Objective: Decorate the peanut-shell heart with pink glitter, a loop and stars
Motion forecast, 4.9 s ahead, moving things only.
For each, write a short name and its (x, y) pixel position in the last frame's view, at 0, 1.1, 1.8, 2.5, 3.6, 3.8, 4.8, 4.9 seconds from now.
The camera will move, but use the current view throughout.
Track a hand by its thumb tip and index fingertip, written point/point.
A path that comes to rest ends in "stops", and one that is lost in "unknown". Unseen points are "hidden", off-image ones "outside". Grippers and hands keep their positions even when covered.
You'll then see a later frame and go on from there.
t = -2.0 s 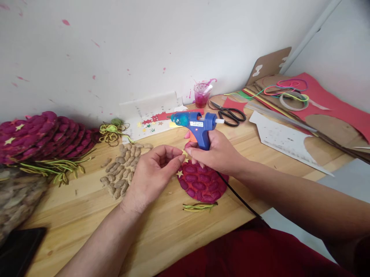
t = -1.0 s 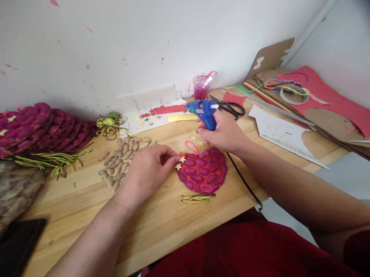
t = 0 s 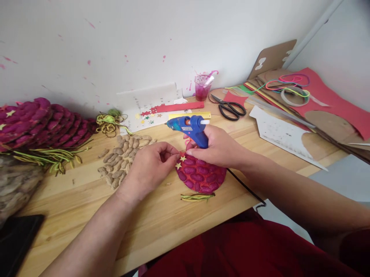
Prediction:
blue hot glue gun: (193, 128) (192, 128) (231, 155) (231, 156) (232, 159) (232, 159) (234, 143) (234, 144)
small gold star: (183, 158) (184, 158) (183, 156) (185, 159) (186, 162) (186, 162) (193, 162) (193, 161)
left hand: (179, 155)/(178, 158) (183, 157)/(182, 162) (182, 158)/(180, 162) (184, 160)/(181, 165) (183, 162)/(183, 166) (183, 163)/(183, 166) (188, 163)/(187, 166) (188, 162)/(187, 165)
right hand: (191, 150)/(188, 140) (188, 155)/(186, 141) (225, 169)/(244, 181) (223, 170)/(238, 179) (225, 173)/(239, 181) (225, 173)/(241, 182) (231, 147)/(227, 161) (231, 147)/(226, 161)

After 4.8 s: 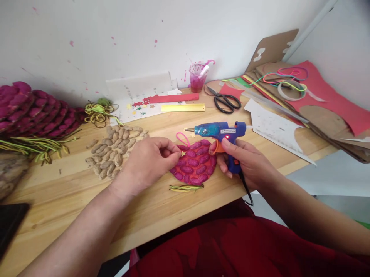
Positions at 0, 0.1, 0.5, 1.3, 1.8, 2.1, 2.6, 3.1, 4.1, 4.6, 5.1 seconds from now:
blue hot glue gun: (224, 135) (224, 135) (224, 135) (223, 135) (224, 135) (224, 134) (224, 135) (240, 129) (243, 127) stops
left hand: (179, 154)/(177, 158) (179, 154)/(177, 157) (180, 154)/(177, 157) (171, 151)/(173, 151) (170, 161)/(184, 155) (172, 161)/(183, 155) (173, 163)/(183, 156) (185, 134)/(185, 136) (192, 131)/(193, 132) (193, 132)/(196, 135) (196, 129)/(189, 132)
right hand: (220, 138)/(217, 153) (220, 139)/(216, 153) (219, 140)/(214, 153) (218, 140)/(213, 152) (219, 140)/(215, 153) (218, 140)/(215, 153) (219, 139)/(216, 153) (235, 128)/(227, 144) (239, 125)/(227, 142) stops

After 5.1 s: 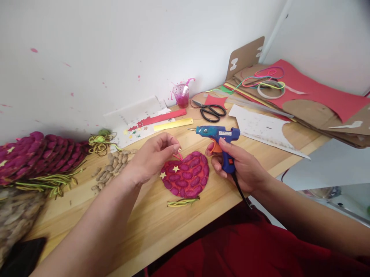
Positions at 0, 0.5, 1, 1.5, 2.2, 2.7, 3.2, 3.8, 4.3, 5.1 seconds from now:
blue hot glue gun: (223, 137) (209, 173) (202, 182) (201, 182) (200, 181) (200, 182) (190, 161) (182, 162) (183, 161) (192, 156)
small gold star: (180, 148) (161, 178) (159, 183) (159, 186) (157, 189) (158, 188) (163, 192) (168, 197) (170, 196) (165, 187)
left hand: (182, 146)/(178, 148) (162, 178)/(161, 174) (158, 185)/(162, 182) (158, 188)/(164, 183) (157, 188)/(164, 185) (158, 187)/(165, 182) (162, 193)/(165, 174) (169, 195)/(170, 182) (170, 196)/(169, 197) (164, 190)/(163, 194)
right hand: (217, 137)/(211, 151) (202, 188)/(217, 198) (193, 199)/(206, 202) (191, 198)/(208, 202) (191, 199)/(199, 197) (191, 200)/(212, 206) (177, 186)/(192, 188) (167, 198)/(176, 180) (167, 195)/(179, 178) (177, 173)/(186, 176)

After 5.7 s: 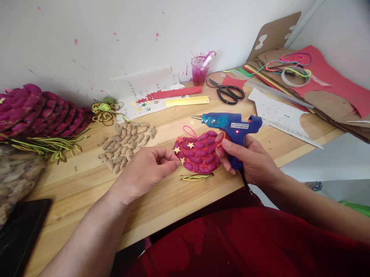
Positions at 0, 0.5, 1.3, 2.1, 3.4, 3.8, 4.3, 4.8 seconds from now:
blue hot glue gun: (234, 129) (236, 128) (238, 127) (234, 127) (249, 119) stops
small gold star: (191, 122) (191, 122) (191, 122) (191, 122) (191, 122) (191, 122) (191, 122) (197, 128)
left hand: (180, 162)/(177, 166) (181, 162)/(177, 166) (167, 171)/(178, 160) (171, 175)/(185, 163) (186, 122)/(187, 123) (189, 122)/(184, 123) (181, 121)/(181, 121) (184, 120)/(182, 125)
right hand: (220, 141)/(221, 146) (221, 142)/(223, 149) (222, 139)/(224, 148) (220, 140)/(220, 143) (240, 126)/(234, 133) (238, 128)/(233, 135) (229, 130)/(229, 136) (233, 131)/(232, 138)

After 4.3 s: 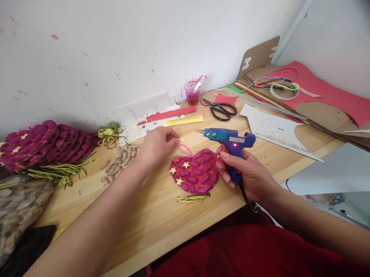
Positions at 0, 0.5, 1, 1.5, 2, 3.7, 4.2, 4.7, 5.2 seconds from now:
blue hot glue gun: (232, 142) (234, 141) (227, 140) (225, 149) (218, 156) (225, 172) (223, 173) (225, 173) (235, 162)
small gold star: (182, 141) (187, 149) (195, 159) (202, 177) (199, 185) (181, 177) (182, 178) (181, 176) (183, 178)
left hand: (177, 141)/(177, 140) (179, 139)/(179, 143) (197, 159)/(193, 165) (201, 181)/(199, 182) (196, 186)/(192, 192) (178, 178)/(177, 184) (181, 180)/(179, 185) (180, 179)/(177, 183) (184, 182)/(181, 183)
right hand: (218, 152)/(220, 155) (222, 152)/(223, 158) (209, 157)/(212, 155) (203, 177)/(210, 170) (200, 182)/(207, 182) (220, 192)/(233, 195) (219, 191)/(239, 194) (221, 193)/(250, 194) (231, 179)/(248, 188)

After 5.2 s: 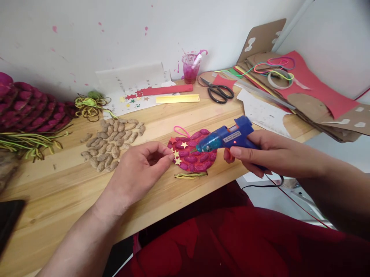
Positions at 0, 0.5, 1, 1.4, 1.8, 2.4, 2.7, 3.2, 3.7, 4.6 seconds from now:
blue hot glue gun: (231, 138) (230, 126) (230, 143) (227, 144) (225, 144) (223, 143) (226, 143) (231, 129) (230, 132) (233, 131)
small gold star: (176, 155) (187, 158) (187, 165) hidden hidden hidden hidden (189, 161) (190, 158) (190, 156)
left hand: (177, 157)/(174, 160) (183, 162)/(182, 164) (185, 166)/(183, 170) (186, 177)/(191, 180) (185, 178)/(191, 181) (184, 178)/(190, 181) (185, 177)/(189, 180) (185, 163)/(185, 166) (185, 160)/(184, 164) (178, 174)/(192, 160)
right hand: (226, 153)/(240, 164) (226, 130)/(223, 147) (227, 159)/(249, 168) (224, 157)/(245, 165) (223, 158)/(239, 164) (222, 160)/(243, 162) (223, 157)/(245, 163) (229, 131)/(227, 151) (229, 134)/(226, 155) (232, 133)/(227, 153)

